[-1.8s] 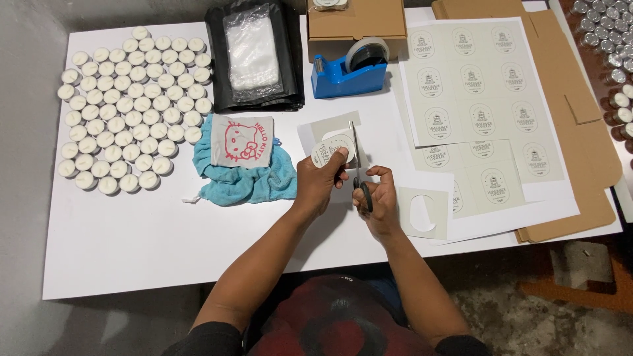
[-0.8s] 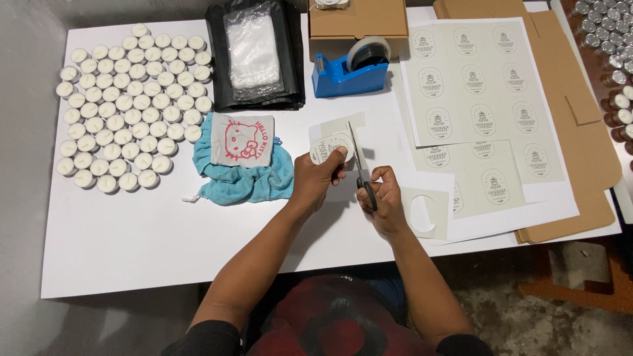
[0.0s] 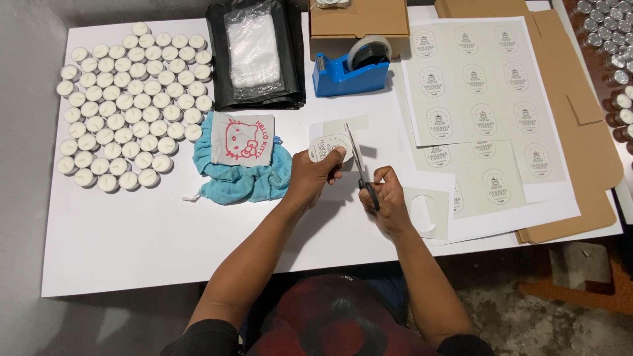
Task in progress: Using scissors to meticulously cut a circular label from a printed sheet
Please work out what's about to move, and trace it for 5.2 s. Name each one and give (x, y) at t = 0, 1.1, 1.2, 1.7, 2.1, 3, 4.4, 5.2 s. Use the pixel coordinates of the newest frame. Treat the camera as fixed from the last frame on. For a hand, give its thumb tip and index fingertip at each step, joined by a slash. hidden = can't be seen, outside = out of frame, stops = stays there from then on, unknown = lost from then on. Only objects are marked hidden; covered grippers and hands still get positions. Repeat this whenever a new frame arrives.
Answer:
paper offcut with oval hole: (338, 139) (341, 140) (341, 140) (338, 139) (336, 140) (343, 142) (351, 147) (355, 147)

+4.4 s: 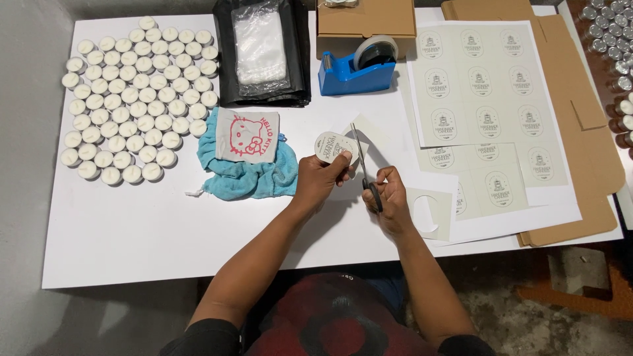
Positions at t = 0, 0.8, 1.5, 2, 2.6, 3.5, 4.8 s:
black-handled scissors: (365, 175) (367, 177) (368, 178) (367, 179) (365, 178) (368, 170) (383, 132)
oval printed label: (335, 148) (334, 147) (333, 147) (332, 147) (334, 148) (314, 162) (237, 186)
paper offcut with oval hole: (356, 145) (360, 146) (361, 148) (359, 149) (354, 152) (341, 159) (341, 159)
left hand: (351, 154)/(352, 166) (347, 157)/(345, 165) (344, 160)/(342, 166) (343, 160)/(341, 164) (339, 163)/(336, 167) (318, 178)/(314, 181) (247, 195)/(244, 201)
right hand: (363, 189)/(381, 180) (366, 189)/(383, 181) (366, 192)/(385, 183) (365, 192)/(385, 185) (364, 191)/(383, 185) (373, 191)/(370, 171) (387, 148)/(387, 143)

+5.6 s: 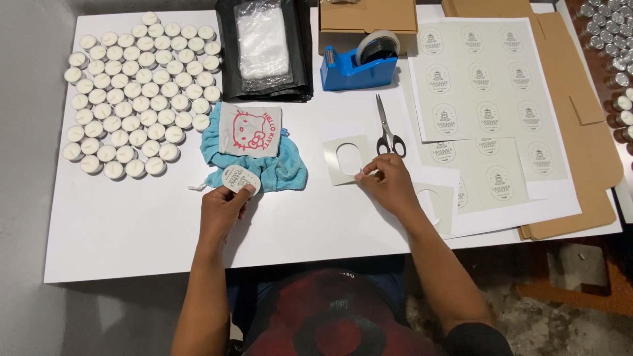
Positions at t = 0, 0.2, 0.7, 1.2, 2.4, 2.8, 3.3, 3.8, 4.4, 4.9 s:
paper offcut with oval hole: (348, 159) (359, 171) (415, 190) (424, 201) (430, 206) (430, 207) (421, 219) (426, 250) (560, 176) (534, 179)
paper offcut with oval hole: (432, 207) (432, 207) (432, 207) (432, 207) (436, 211) (433, 211) (424, 223) (423, 253) (556, 178) (531, 181)
right hand: (362, 180)/(365, 176) (373, 190)/(379, 187) (423, 213)/(430, 215) (414, 212)/(459, 199) (422, 219)/(459, 207) (416, 209)/(458, 189) (396, 270)/(423, 221) (444, 248)/(436, 243) (591, 191)/(579, 170) (557, 210)/(542, 178)

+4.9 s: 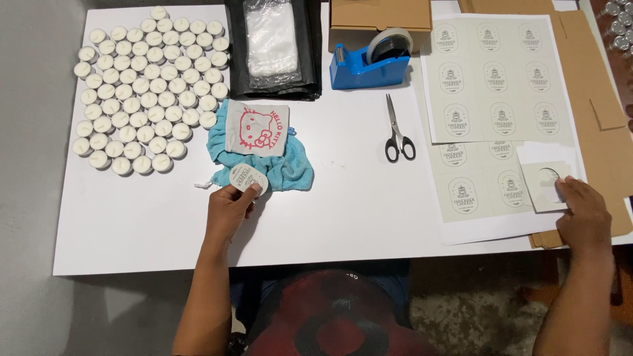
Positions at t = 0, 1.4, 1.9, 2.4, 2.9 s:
oval printed label: (248, 180) (298, 169) (346, 131) (408, 100) (405, 103)
left hand: (259, 187)/(257, 196) (301, 181)/(303, 179) (306, 194)/(303, 178) (278, 202)/(275, 192) (278, 201)/(275, 191)
right hand: (573, 216)/(559, 183) (321, 173)/(318, 159) (355, 141)/(360, 130) (411, 107)/(422, 100) (412, 110)/(421, 103)

